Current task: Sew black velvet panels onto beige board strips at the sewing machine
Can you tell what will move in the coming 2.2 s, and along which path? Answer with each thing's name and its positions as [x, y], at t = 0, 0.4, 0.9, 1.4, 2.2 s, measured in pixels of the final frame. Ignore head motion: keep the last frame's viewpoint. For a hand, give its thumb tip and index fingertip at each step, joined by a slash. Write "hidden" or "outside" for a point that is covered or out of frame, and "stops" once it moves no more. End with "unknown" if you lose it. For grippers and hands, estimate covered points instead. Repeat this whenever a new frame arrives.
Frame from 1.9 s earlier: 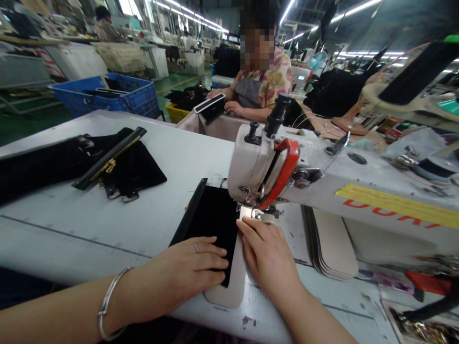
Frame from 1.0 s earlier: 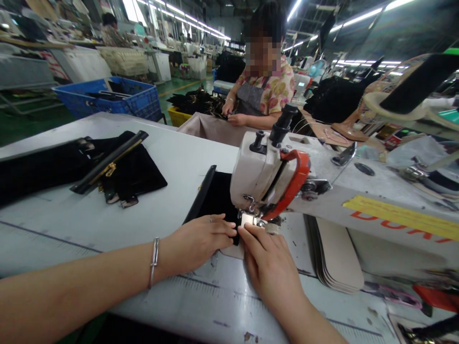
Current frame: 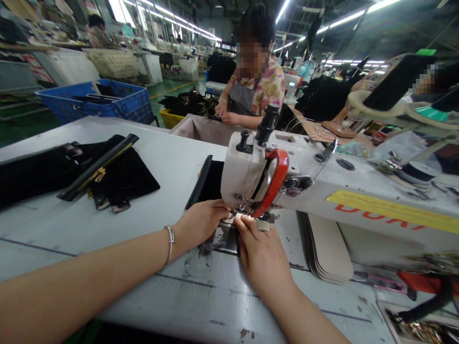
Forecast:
black velvet panel on beige strip: [211, 183] [211, 180] [210, 179] [198, 176] [194, 202]
left hand: [226, 215]/[234, 219] [226, 215]/[233, 219] [224, 213]/[234, 215] [192, 207]/[203, 205] [172, 214]/[178, 200]
right hand: [243, 239]/[236, 218] [244, 239]/[236, 219] [243, 241]/[236, 222] [244, 244]/[234, 231] [190, 239]/[187, 240]

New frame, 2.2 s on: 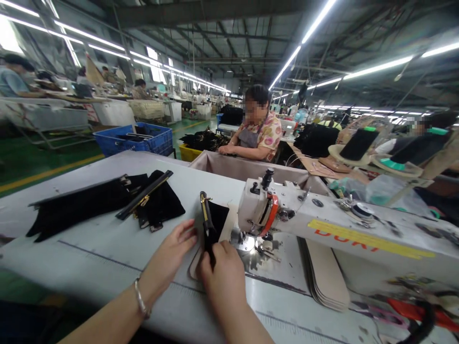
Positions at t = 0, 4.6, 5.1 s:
black velvet panel on beige strip: [214, 225] [208, 192] [208, 192]
left hand: [201, 233]/[202, 223] [238, 258]/[245, 252] [237, 259]/[245, 253]

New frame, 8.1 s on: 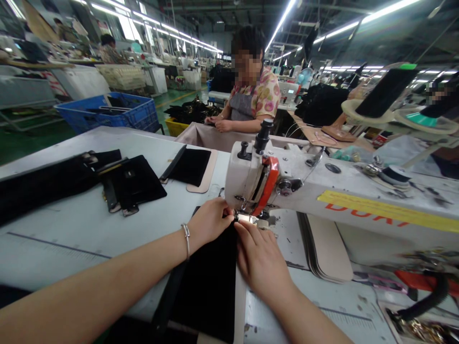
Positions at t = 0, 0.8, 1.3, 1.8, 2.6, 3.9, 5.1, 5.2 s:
black velvet panel: [204, 279] [206, 277] [203, 280] [203, 272] [208, 246] [214, 204] [215, 188] [215, 187]
beige board strip: [240, 290] [241, 282] [239, 284] [240, 281] [241, 256] [240, 225] [238, 218] [238, 218]
left hand: [232, 214]/[234, 216] [230, 240]/[236, 227] [228, 241]/[237, 231] [229, 233]/[237, 224] [206, 310]/[227, 313] [225, 244]/[234, 241] [229, 220]/[238, 220] [229, 219]/[237, 220]
right hand: [241, 244]/[235, 223] [244, 244]/[236, 224] [245, 250]/[235, 232] [246, 247]/[236, 227] [241, 295]/[231, 271] [241, 265]/[235, 243] [235, 249]/[238, 222] [235, 248]/[238, 222]

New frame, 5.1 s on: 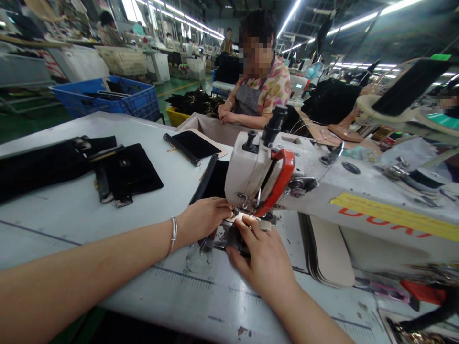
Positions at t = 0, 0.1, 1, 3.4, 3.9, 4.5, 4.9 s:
black velvet panel: [214, 183] [214, 182] [212, 172] [177, 149] stops
beige board strip: [237, 216] [237, 216] [224, 207] [197, 158] stops
beige board strip: [333, 249] [333, 249] [333, 249] [330, 245] [328, 250] [332, 249] [341, 274]
left hand: [228, 217]/[236, 218] [227, 216]/[235, 217] [214, 203]/[227, 204] unknown
right hand: [232, 247]/[237, 220] [232, 247]/[237, 220] [239, 242]/[238, 223] [316, 256]/[340, 241] [334, 263]/[347, 243] [326, 260]/[356, 243] [376, 298]/[358, 275]

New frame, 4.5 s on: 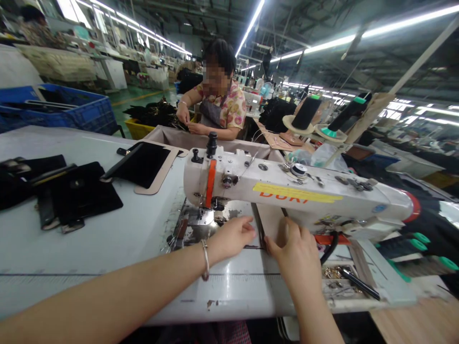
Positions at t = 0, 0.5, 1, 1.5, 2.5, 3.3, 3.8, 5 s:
beige board strip: [273, 226] [268, 236] [244, 282] [210, 289] [194, 275] [196, 262] [191, 278] [203, 276]
black velvet panel: [79, 194] [79, 194] [79, 194] [79, 194] [79, 194] [64, 186] [12, 300] [163, 270]
left hand: [257, 235]/[257, 224] [260, 230]/[258, 227] [242, 249]/[241, 239] [207, 269]/[210, 250] [194, 236]/[203, 225] [86, 204]/[95, 203] [98, 182]/[115, 172] [196, 224]/[200, 222]
right hand: [272, 235]/[288, 218] [289, 246]/[286, 238] [264, 323]/[261, 287] [221, 306]/[223, 272] [208, 263]/[206, 242] [211, 247]/[205, 248] [206, 239]/[199, 226] [206, 240]/[201, 223]

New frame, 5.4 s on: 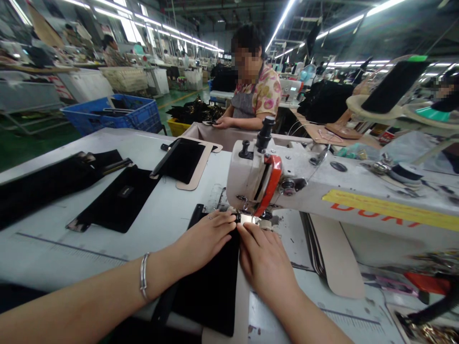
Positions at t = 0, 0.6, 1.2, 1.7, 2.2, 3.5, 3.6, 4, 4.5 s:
beige board strip: [242, 287] [241, 284] [241, 267] [241, 252] [244, 223] [241, 218] [241, 218] [242, 220] [223, 205]
black velvet panel: [204, 279] [202, 276] [209, 240] [213, 224] [216, 209] [216, 185] [217, 186] [216, 186] [213, 174]
left hand: [231, 236]/[238, 226] [232, 232]/[240, 224] [204, 307]/[235, 294] [217, 282]/[239, 273] [223, 256]/[238, 251] [233, 217]/[237, 221] [233, 217]/[238, 220] [231, 218]/[236, 222] [214, 201]/[222, 201]
right hand: [245, 248]/[238, 226] [246, 248]/[238, 226] [247, 248]/[239, 228] [249, 248]/[239, 228] [247, 249]/[239, 229] [245, 243]/[239, 222] [245, 243]/[239, 221] [245, 246]/[237, 225] [268, 252]/[261, 235]

